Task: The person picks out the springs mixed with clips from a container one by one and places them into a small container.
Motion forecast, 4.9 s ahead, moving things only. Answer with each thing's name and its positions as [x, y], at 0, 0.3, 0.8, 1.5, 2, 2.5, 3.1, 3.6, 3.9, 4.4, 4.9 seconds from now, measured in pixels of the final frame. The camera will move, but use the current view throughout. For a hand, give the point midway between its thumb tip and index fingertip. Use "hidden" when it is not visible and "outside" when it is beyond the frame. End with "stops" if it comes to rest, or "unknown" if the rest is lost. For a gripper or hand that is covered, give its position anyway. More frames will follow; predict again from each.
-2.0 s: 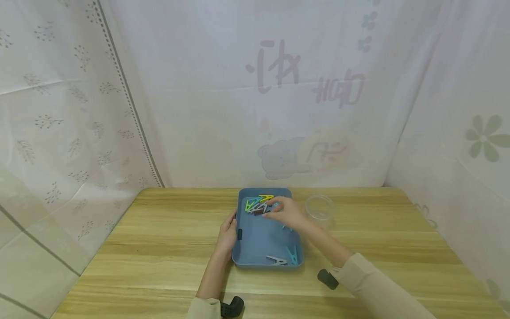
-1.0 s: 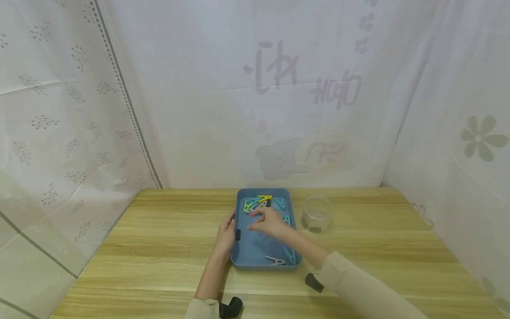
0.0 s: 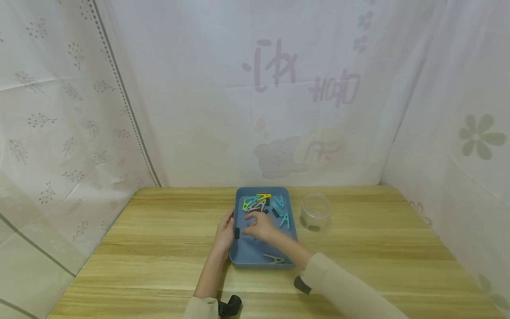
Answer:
small dark green spring: [237, 233] [237, 233] [237, 233] [237, 233] [237, 233] [239, 230] [241, 228] [244, 228] stops

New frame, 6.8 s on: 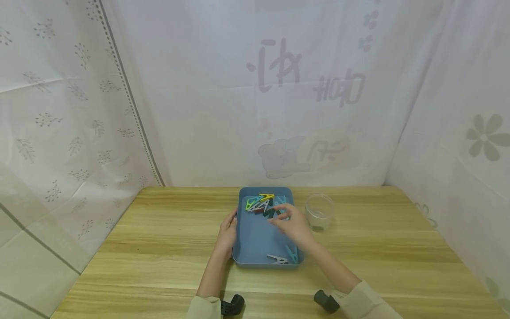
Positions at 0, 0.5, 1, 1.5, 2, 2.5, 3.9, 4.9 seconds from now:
small dark green spring: [272, 214] [277, 210] [283, 208] [290, 205] [298, 203] [306, 202] [323, 204] [326, 207]
right hand: [280, 215] [287, 212] [292, 210] [299, 207] [307, 205] [316, 203] [333, 205] [337, 208]

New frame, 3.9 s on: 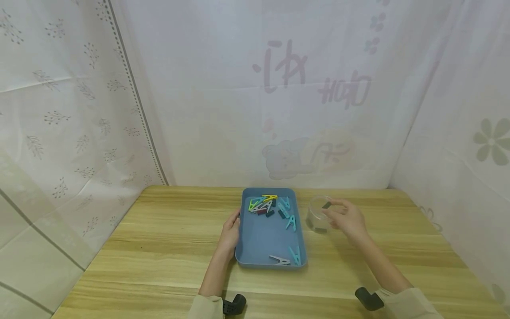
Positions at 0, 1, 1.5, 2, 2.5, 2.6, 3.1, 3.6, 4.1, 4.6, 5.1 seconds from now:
small dark green spring: [327, 206] [330, 209] [310, 223] [310, 223] [310, 223] [310, 223] [310, 223] [310, 223] [310, 223] hidden hidden
right hand: [336, 207] [340, 210] [341, 208] [337, 201] [328, 196] [325, 195] [313, 196] [303, 198] [300, 201] [293, 206] [293, 212]

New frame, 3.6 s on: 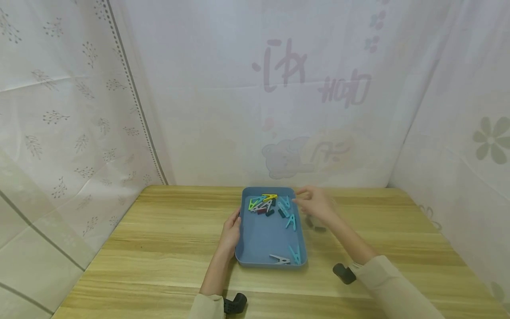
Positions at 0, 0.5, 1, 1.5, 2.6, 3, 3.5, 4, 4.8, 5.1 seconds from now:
small dark green spring: [281, 213] [281, 213] [281, 213] [281, 213] [283, 212] [282, 210] [279, 208] [279, 207] [279, 204] [279, 202]
right hand: [303, 197] [299, 201] [293, 206] [292, 211] [293, 214] [290, 212] [288, 210] [288, 209] [288, 205] [288, 204]

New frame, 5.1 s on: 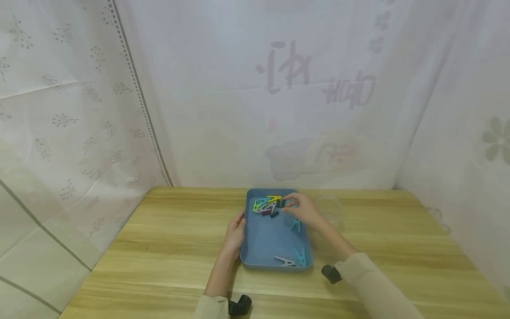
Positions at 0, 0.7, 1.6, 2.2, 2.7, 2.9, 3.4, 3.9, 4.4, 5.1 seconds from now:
small dark green spring: [283, 204] [289, 202] [303, 201] [311, 200] [318, 200] [322, 199] [328, 201] [332, 205] [332, 208] [332, 210]
right hand: [292, 205] [297, 203] [312, 202] [320, 201] [328, 201] [331, 200] [338, 201] [342, 206] [342, 210] [343, 211]

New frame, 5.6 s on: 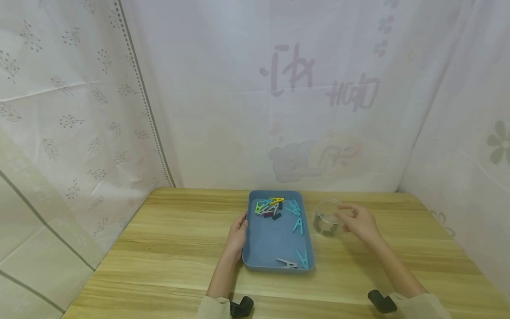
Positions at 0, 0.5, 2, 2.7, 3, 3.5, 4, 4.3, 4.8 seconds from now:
right hand: [346, 210] [345, 203] [321, 197] [309, 199] [305, 200] [298, 203] [293, 207] [291, 210] [289, 214]

